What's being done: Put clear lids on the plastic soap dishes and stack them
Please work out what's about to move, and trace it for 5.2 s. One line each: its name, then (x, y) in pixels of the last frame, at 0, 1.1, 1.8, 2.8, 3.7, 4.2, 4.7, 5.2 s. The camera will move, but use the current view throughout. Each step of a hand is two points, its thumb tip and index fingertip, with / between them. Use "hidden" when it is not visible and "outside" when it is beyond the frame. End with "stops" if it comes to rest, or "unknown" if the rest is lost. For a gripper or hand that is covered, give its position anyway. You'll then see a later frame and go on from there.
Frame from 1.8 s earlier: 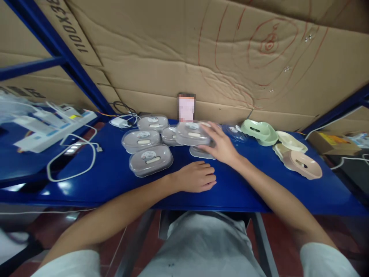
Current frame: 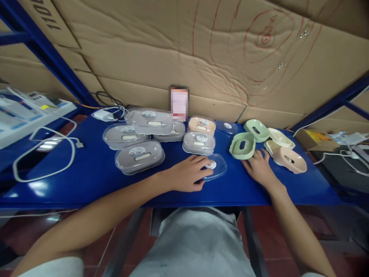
clear lid with sticker: (212, 166) (220, 159) (220, 153) (220, 153) (220, 153) (233, 149) (216, 161) (191, 157)
green slotted soap dish: (243, 145) (246, 176) (220, 177) (227, 155) (217, 174) (215, 164) (215, 165) (190, 161)
cream base tray: (281, 138) (281, 138) hidden (227, 178) (218, 187) (216, 176) hidden hidden
left hand: (203, 180)/(209, 175) (211, 176)/(219, 171) (212, 196)/(212, 186) (211, 174)/(219, 164) (208, 189)/(205, 182) (204, 173)/(208, 169) (207, 175)/(213, 150) (212, 182)/(223, 176)
right hand: (243, 159)/(241, 155) (239, 188)/(232, 177) unknown

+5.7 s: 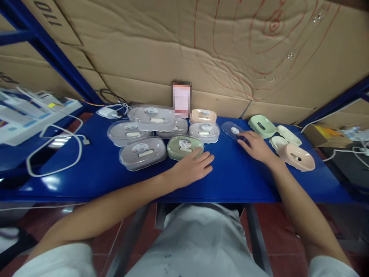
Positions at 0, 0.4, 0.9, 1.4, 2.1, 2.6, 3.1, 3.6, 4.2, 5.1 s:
clear lid with sticker: (233, 131) (239, 148) (239, 148) (239, 148) (239, 148) (239, 148) (239, 148) (245, 155) (223, 170) (221, 169)
green slotted soap dish: (262, 125) (260, 127) (227, 165) (227, 165) (232, 147) (228, 154) (224, 170) (223, 177) (221, 174) (220, 173)
cream base tray: (289, 135) (289, 135) (289, 135) (283, 132) (288, 114) (227, 177) (224, 183) hidden hidden hidden
left hand: (206, 167)/(206, 168) (209, 178)/(215, 176) (214, 176)/(221, 173) (213, 177)/(217, 176) (212, 165)/(220, 160) (212, 168)/(220, 164) (213, 187)/(214, 180) (214, 186)/(214, 177) (213, 182)/(220, 169) (210, 182)/(215, 167)
right hand: (238, 140)/(236, 135) (259, 136)/(259, 129) (244, 178)/(237, 170) (285, 136)/(287, 136) (284, 125)/(285, 124) (234, 186)/(230, 179) (232, 185)/(227, 170) (242, 166)/(249, 155) (226, 191)/(228, 173) (228, 189)/(227, 171)

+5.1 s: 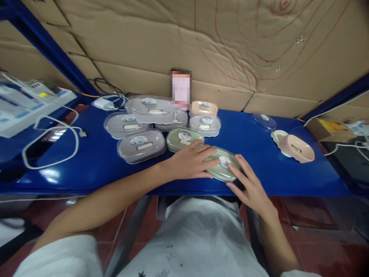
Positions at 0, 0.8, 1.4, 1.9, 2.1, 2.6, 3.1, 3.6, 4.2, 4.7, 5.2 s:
clear lid with sticker: (223, 162) (198, 114) stops
green slotted soap dish: (221, 166) (198, 120) stops
peach slotted soap dish: (297, 148) (297, 148) (294, 145) (220, 162) (220, 160) (230, 160) (229, 163) (229, 161) (227, 161) (226, 160) (237, 125)
cream base tray: (279, 138) (279, 138) (279, 138) (279, 138) (283, 139) (231, 175) (229, 175) hidden hidden hidden hidden
clear lid with sticker: (264, 121) (264, 121) (264, 121) (264, 121) (264, 121) (264, 121) (264, 121) (263, 122) (228, 156) (226, 156) (238, 121)
left hand: (211, 175)/(216, 160) (212, 168)/(217, 165) (212, 170)/(212, 168) (213, 183)/(227, 168) (215, 179)/(224, 169) (218, 174)/(225, 167) (217, 174)/(223, 168) (216, 171)/(218, 168) (214, 167)/(220, 159) (213, 168)/(218, 157) (211, 156)/(210, 152)
right hand: (229, 182)/(228, 164) (207, 132)/(204, 111) (284, 146)/(290, 141) (240, 163)/(236, 151) (274, 146)/(279, 139) (247, 174)/(249, 157) (237, 179)/(235, 166) (263, 128)/(269, 120) (239, 174)/(236, 158) (234, 173)/(234, 157) (244, 134)/(243, 121)

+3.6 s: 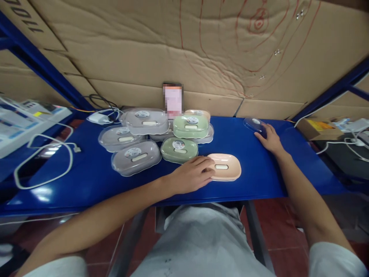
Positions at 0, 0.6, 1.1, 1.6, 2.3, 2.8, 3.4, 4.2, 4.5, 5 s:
clear lid with sticker: (191, 122) (191, 122) (191, 122) (191, 122) (197, 124) (226, 155) (240, 147) stops
green slotted soap dish: (191, 127) (191, 127) (191, 127) (191, 127) (197, 129) (225, 161) (227, 162) (238, 132) (260, 137) (260, 137)
peach slotted soap dish: (223, 167) (222, 166) (221, 166) (230, 130) (226, 123) stops
clear lid with sticker: (255, 125) (222, 162) (220, 161) (231, 126) (226, 118) (226, 118) (226, 118) (226, 118) (225, 117) (233, 119)
left hand: (211, 177)/(213, 174) (210, 174)/(215, 165) (209, 174)/(212, 163) (206, 163)/(204, 159) (197, 153)/(195, 151) (209, 182)/(217, 171) (210, 181)/(215, 174) (202, 166)/(205, 163) (202, 161)/(203, 159) (200, 157)/(201, 157)
right hand: (256, 131)/(260, 124) (235, 179)/(231, 163) (230, 178)/(228, 162) (237, 139)/(236, 126) (206, 139)/(203, 120) (236, 165)/(234, 152) (233, 175)/(228, 163) (241, 135)/(237, 126) (227, 124)/(226, 116) (222, 131)/(219, 126)

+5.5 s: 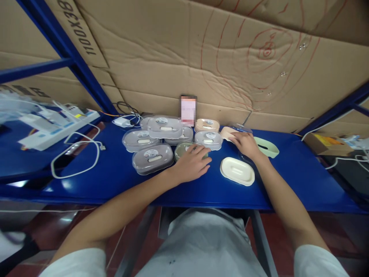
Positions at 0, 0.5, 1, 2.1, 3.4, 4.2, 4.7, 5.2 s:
clear lid with sticker: (185, 149) (185, 149) (185, 149) (185, 149) (185, 149) (185, 149) (185, 149) (199, 158)
green slotted soap dish: (183, 153) (183, 153) (183, 153) (183, 153) (183, 153) (183, 153) (183, 153) (197, 164)
peach slotted soap dish: (229, 134) (231, 136) (234, 128) (240, 128) stops
gray slotted soap dish: (208, 141) (208, 141) (208, 141) (210, 144) (235, 155) stops
peach slotted soap dish: (208, 126) (208, 126) (208, 126) (208, 126) (206, 128) (211, 130) (211, 129) (220, 122)
left hand: (208, 165)/(209, 161) (209, 164)/(209, 162) (209, 164)/(210, 162) (209, 164)/(209, 162) (209, 165)/(209, 162) (209, 165)/(209, 162) (209, 166)/(209, 163) (198, 172)/(210, 156)
right hand: (230, 138)/(228, 135) (231, 138)/(229, 138) (236, 133)/(234, 127) (215, 151)/(211, 146) (217, 129)/(209, 123) (217, 131)/(209, 130) (216, 136)/(209, 129) (226, 125)/(221, 124)

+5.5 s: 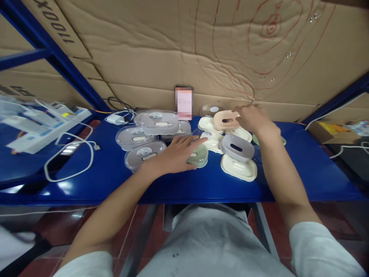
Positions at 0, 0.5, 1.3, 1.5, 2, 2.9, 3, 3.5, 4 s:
gray soap dish with clear lid: (160, 122) (160, 122) (160, 122) (160, 122) (160, 122) (161, 123) (162, 124) (214, 130) (219, 132)
green slotted soap dish: (196, 158) (198, 161) (204, 159) (220, 137) (246, 127) (246, 129) (245, 129) (255, 133) (255, 133)
cream base tray: hidden hidden (201, 173) (204, 165) (210, 158) (246, 117) (249, 119) stops
peach slotted soap dish: (227, 120) (221, 125) (221, 125) (221, 125) (221, 125) (221, 125) (221, 125) hidden hidden
left hand: (194, 165)/(208, 141) (207, 152)/(205, 133) (220, 125)/(224, 116) (205, 154)/(209, 147) (207, 170)/(207, 167) (161, 137)/(162, 115) (161, 136)/(162, 115) (210, 144)/(211, 120) (214, 144)/(213, 123)
right hand: (234, 118)/(230, 114) (204, 174)/(202, 166) (206, 168)/(199, 162) (221, 152)/(214, 144) (229, 146)/(223, 137) (247, 128)/(249, 116) (245, 129)/(248, 116) (223, 150)/(223, 127) (229, 141)/(228, 127)

